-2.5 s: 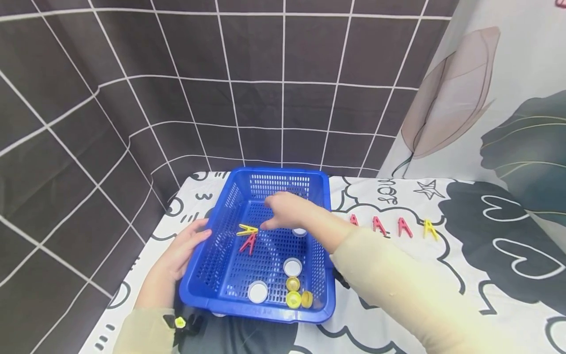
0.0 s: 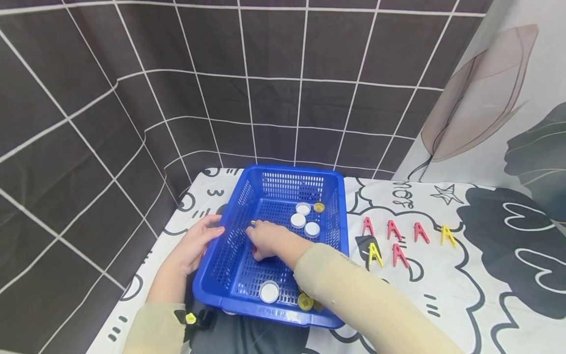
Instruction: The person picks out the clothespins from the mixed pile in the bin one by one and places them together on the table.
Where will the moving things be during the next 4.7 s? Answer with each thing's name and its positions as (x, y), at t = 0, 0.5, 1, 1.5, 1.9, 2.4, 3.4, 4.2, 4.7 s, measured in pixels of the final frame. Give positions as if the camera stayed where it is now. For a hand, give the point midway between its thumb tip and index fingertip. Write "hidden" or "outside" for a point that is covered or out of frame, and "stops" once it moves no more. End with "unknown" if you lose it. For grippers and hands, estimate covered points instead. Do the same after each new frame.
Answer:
red clothespin: hidden (255, 236) (289, 188) (343, 186) (384, 199) (414, 214) (431, 256) stops
right hand: (256, 246) (257, 235) (289, 192) (341, 188) (381, 201) (413, 216) (430, 259) (430, 261) (417, 229)

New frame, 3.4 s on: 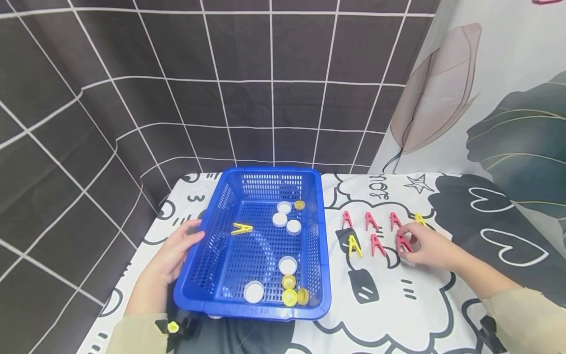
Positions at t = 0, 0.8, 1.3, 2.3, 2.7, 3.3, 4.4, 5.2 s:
right hand: (404, 247) (404, 248) (391, 219) (286, 190) (273, 194) (262, 191) (237, 222) (238, 243)

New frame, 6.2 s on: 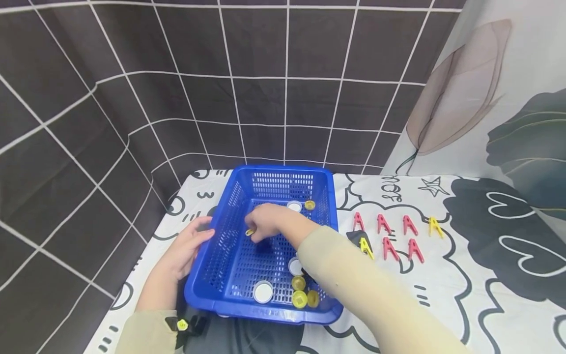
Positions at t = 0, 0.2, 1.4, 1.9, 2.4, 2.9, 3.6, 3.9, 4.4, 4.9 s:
yellow clothespin: (249, 232) (250, 225) (330, 195) (382, 194) (431, 216) (445, 250) (442, 252) (444, 251) stops
right hand: (257, 236) (257, 230) (336, 200) (388, 203) (436, 228) (452, 264) stops

